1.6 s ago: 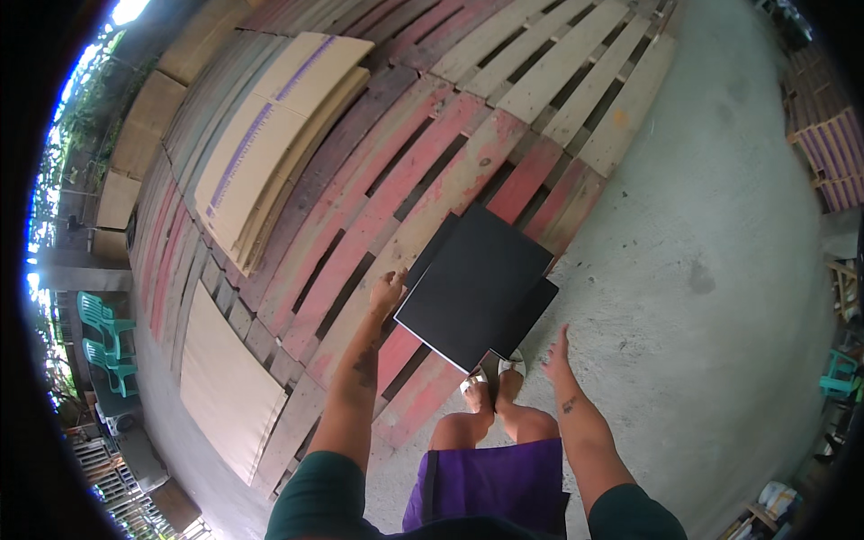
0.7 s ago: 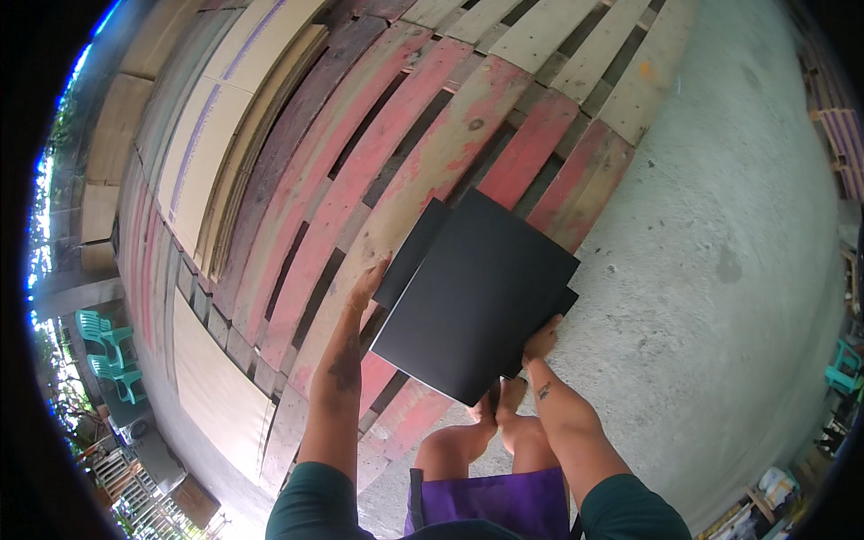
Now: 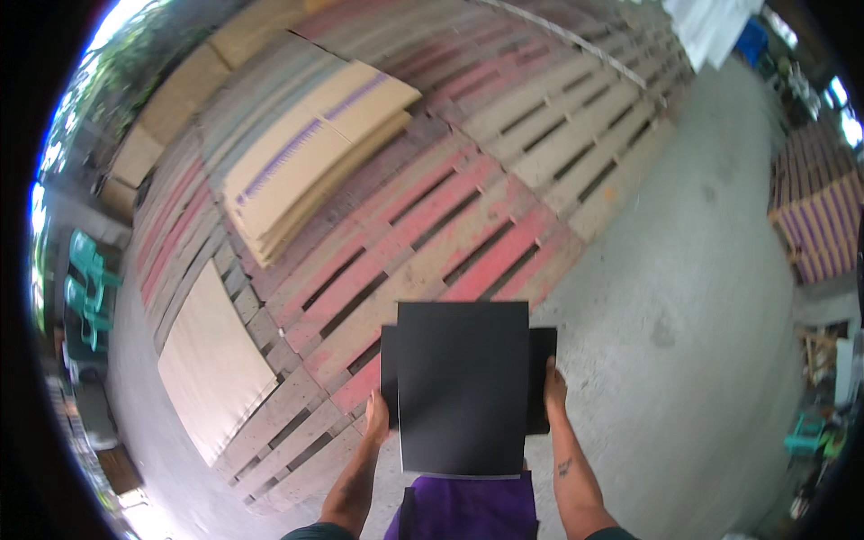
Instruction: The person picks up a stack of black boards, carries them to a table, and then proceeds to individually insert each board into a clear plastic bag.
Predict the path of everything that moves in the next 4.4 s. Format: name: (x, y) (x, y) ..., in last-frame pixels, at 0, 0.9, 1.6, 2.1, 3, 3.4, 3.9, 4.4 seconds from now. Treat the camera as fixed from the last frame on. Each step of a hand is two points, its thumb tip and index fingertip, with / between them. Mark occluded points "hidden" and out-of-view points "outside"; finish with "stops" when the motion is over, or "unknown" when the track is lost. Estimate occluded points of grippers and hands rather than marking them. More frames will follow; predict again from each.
large stack of black boards: (464, 386) outside outside outside hidden hidden hidden hidden
left hand: (376, 386)/(387, 384) outside outside outside unknown
right hand: (553, 358)/(547, 369) outside/(281, 525) outside outside unknown

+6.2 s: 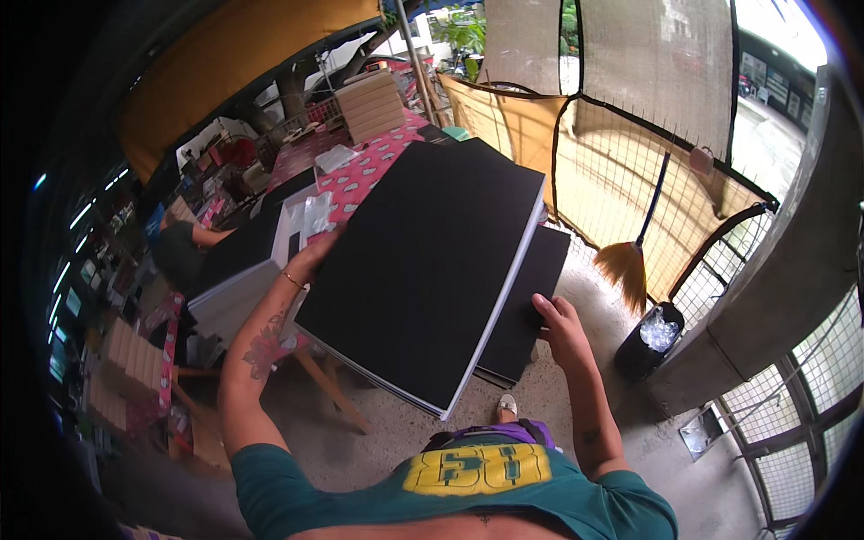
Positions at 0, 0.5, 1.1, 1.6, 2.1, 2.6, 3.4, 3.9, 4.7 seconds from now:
large stack of black boards: (429, 270) (438, 176) (456, 173) (449, 151) stops
folded bundle of clear plastic bags: (335, 158) (335, 158) (335, 158) (335, 158) (335, 158) (335, 158) (335, 158) (335, 158) (358, 150)
left hand: (353, 221)/(373, 234) (392, 137)/(399, 146) (423, 151)/(426, 157) (377, 106)/(378, 111) (575, 211)/(573, 216) (596, 187)/(591, 191) (522, 143)/(516, 147) (426, 133)/(419, 136) (376, 149)/(375, 150)
right hand: (546, 299)/(542, 309) (499, 197)/(499, 211) (479, 186)/(487, 204) (564, 244)/(562, 250) (601, 227)/(598, 233) (604, 191)/(602, 197) (526, 145)/(524, 150) (488, 125)/(487, 130) (431, 123)/(430, 126)

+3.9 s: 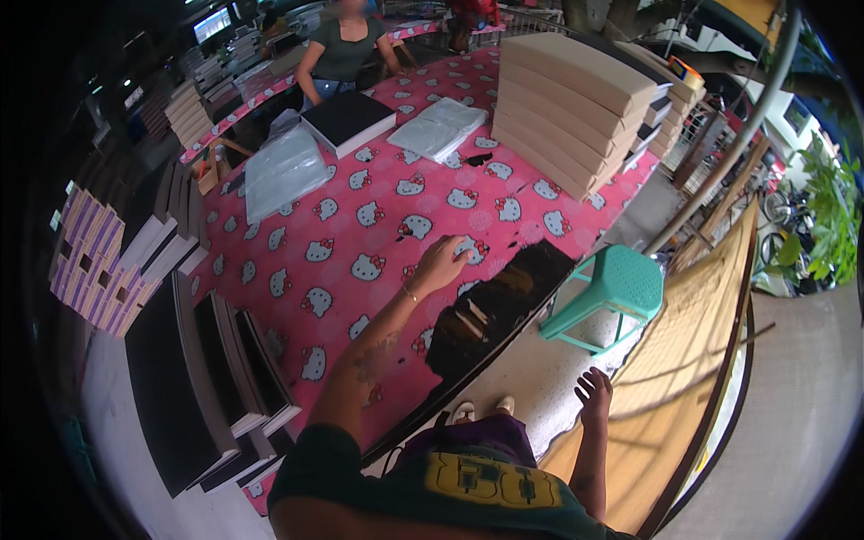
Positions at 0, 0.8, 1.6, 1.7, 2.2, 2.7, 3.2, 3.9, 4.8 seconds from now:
folded bundle of clear plastic bags: (437, 128) (447, 134) (443, 208) (447, 211) (450, 217) (437, 224) (402, 208) (385, 174) (385, 174)
flat pack of clear plastic bags: hidden hidden hidden hidden hidden hidden (288, 276) (391, 283) (397, 265)
left hand: (470, 254)/(463, 238) (453, 162)/(452, 160) (446, 212)/(445, 213) (472, 224)/(458, 224) (452, 228)/(451, 229) (477, 247)/(476, 234) (270, 326)/(247, 309) (472, 342)/(460, 317) (328, 270)/(322, 273)
right hand: (595, 373)/(591, 369) (569, 232)/(565, 233) (477, 197)/(469, 182) (477, 198)/(468, 182) (466, 191)/(470, 181) (452, 192)/(457, 189) (439, 183)/(449, 177) (627, 277)/(625, 277) (430, 230)/(428, 219)

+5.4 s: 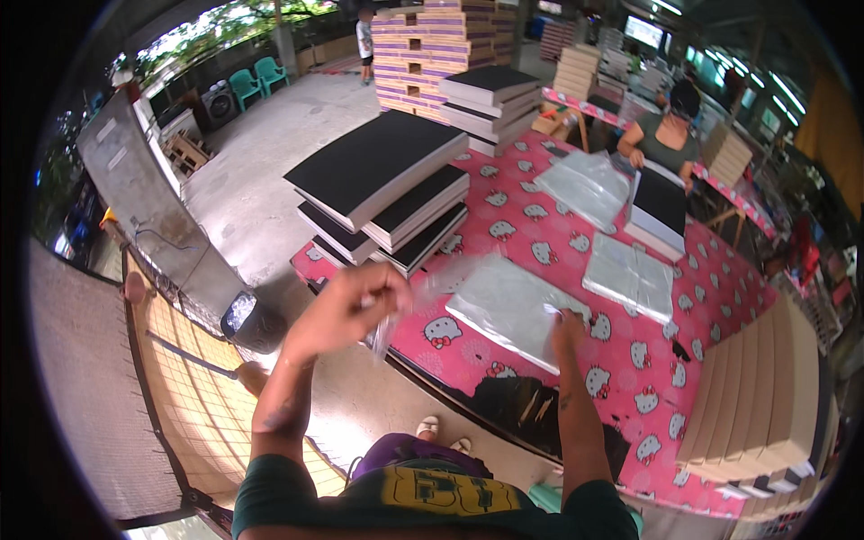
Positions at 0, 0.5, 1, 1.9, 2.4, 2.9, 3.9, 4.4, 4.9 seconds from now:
clear plastic wrapper: (425, 290) (399, 389) (265, 304) (254, 277) (220, 314) hidden hidden hidden hidden
green plastic stool: (547, 499) (547, 499) (547, 499) (547, 499) (547, 499) (547, 499) (547, 499) (547, 499) (637, 526)
left hand: (393, 288)/(397, 289) (386, 350)/(391, 331) (248, 297)/(244, 284) (249, 276)/(248, 270) (220, 316)/(219, 317) (223, 317)/(222, 315) (399, 395)/(415, 392) (457, 409)/(480, 399) (437, 401)/(456, 389)
right hand: (560, 314)/(564, 310) (395, 349)/(387, 336) (290, 312)/(285, 314) (267, 275)/(259, 279) (287, 293)/(292, 300) (323, 339)/(329, 346) (486, 505)/(485, 498) outside/(542, 539) outside

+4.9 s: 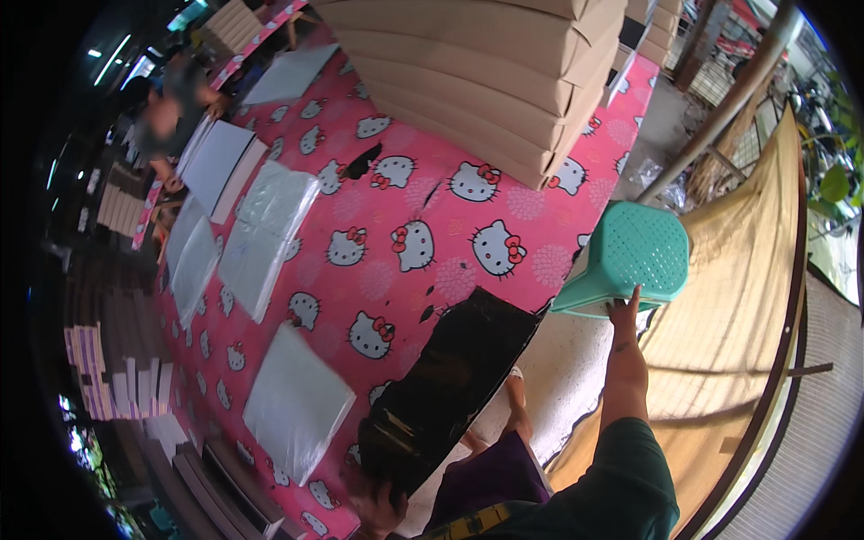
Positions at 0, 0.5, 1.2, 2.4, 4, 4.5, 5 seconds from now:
small stack of black boards: hidden hidden hidden hidden (247, 505) (286, 438) (279, 420)
green plastic stool: (635, 256) (596, 341) (558, 425) (515, 412) hidden hidden hidden
left hand: (401, 494)/(384, 480) (407, 487)/(394, 472) (405, 491)/(392, 476) (348, 505)/(323, 502) outside (342, 504)/(311, 480) (332, 519)/(308, 507)
right hand: (639, 286)/(628, 287) (593, 368)/(576, 363) (561, 403)/(579, 391) (532, 424)/(538, 410) (281, 505)/(261, 463) (378, 453)/(351, 398) (386, 414)/(376, 365)

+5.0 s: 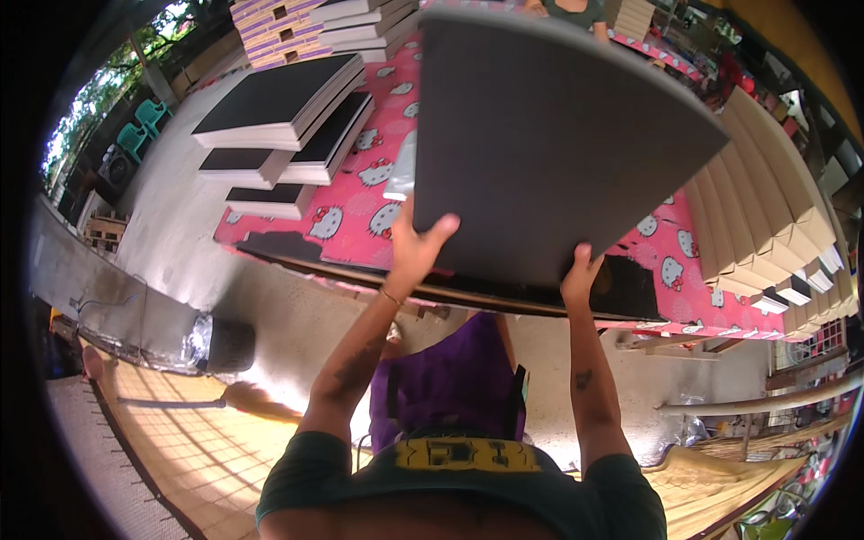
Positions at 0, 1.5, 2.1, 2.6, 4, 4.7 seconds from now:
small stack of black boards: (540, 151) (494, 111) (406, 97) (542, 138) (553, 191) (553, 191)
flat pack of clear plastic bags: (402, 173) (402, 173) (402, 173) (402, 173) (308, 241) (469, 231)
left hand: (453, 215)/(433, 193) (376, 182)/(362, 186) (350, 212)/(376, 184) (420, 201)/(432, 209) (230, 196)/(251, 178) (497, 265)/(483, 218)
right hand: (577, 238)/(586, 223) (549, 186)/(539, 175) (508, 154)/(549, 131) (617, 229)/(616, 212) (605, 226)/(611, 225) (546, 240)/(520, 230)

